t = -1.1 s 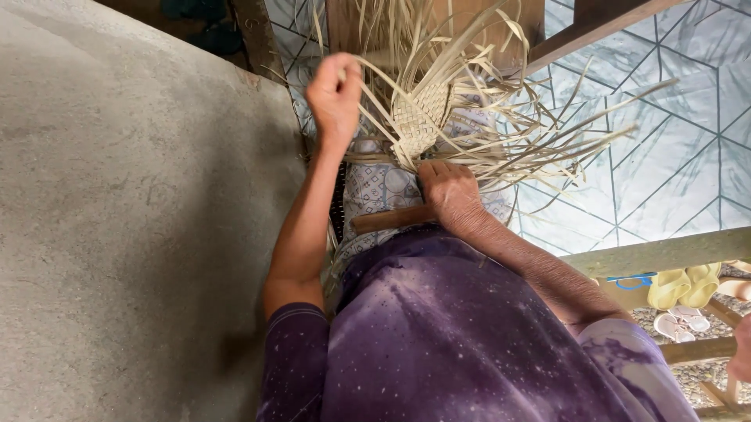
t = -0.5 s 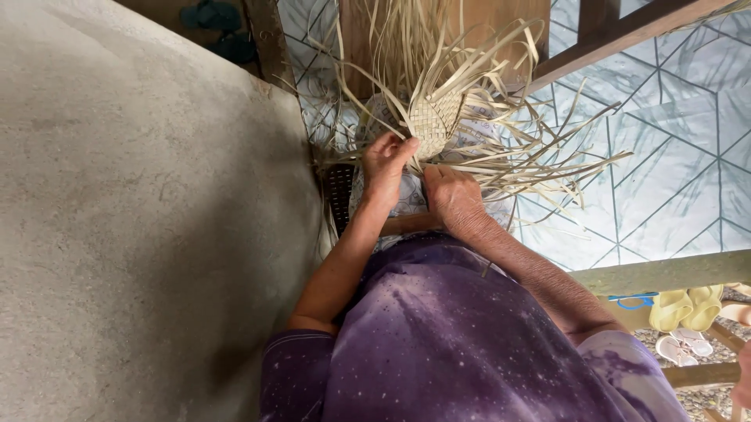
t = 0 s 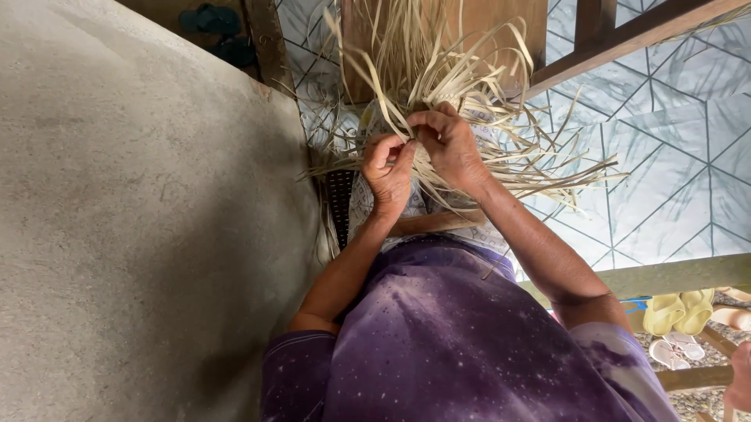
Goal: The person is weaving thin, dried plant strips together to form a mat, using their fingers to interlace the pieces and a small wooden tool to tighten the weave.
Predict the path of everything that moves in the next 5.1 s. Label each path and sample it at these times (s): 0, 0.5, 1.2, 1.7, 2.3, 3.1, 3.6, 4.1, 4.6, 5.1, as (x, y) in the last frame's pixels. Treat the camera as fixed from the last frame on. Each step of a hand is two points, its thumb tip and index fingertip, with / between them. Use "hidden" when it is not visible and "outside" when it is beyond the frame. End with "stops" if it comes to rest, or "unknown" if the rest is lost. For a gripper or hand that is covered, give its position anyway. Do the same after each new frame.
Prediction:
left hand: (416, 139)/(407, 136) (415, 139)/(409, 137) (422, 140)/(417, 133) (416, 134)/(417, 137) (424, 133)/(417, 151) (409, 132)/(400, 135) (399, 155)/(398, 154) (399, 152)/(402, 152) (403, 151)/(402, 150) (406, 155)/(406, 149)
right hand: (423, 131)/(412, 126) (407, 142)/(401, 133) (423, 128)/(432, 134) (425, 127)/(434, 133) (343, 221)/(343, 213) (413, 176)/(426, 181) (408, 178)/(420, 182) (397, 146)/(396, 138) (415, 162)/(412, 164) (409, 174)/(414, 173)

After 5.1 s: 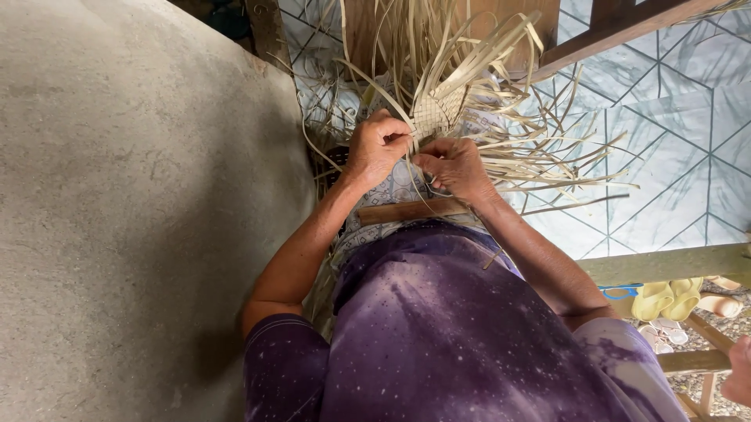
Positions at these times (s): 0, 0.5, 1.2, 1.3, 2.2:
right hand: (411, 158)/(417, 157) (421, 169)/(417, 163) (425, 127)/(408, 104) (421, 122)/(408, 103) (449, 151)/(505, 96)

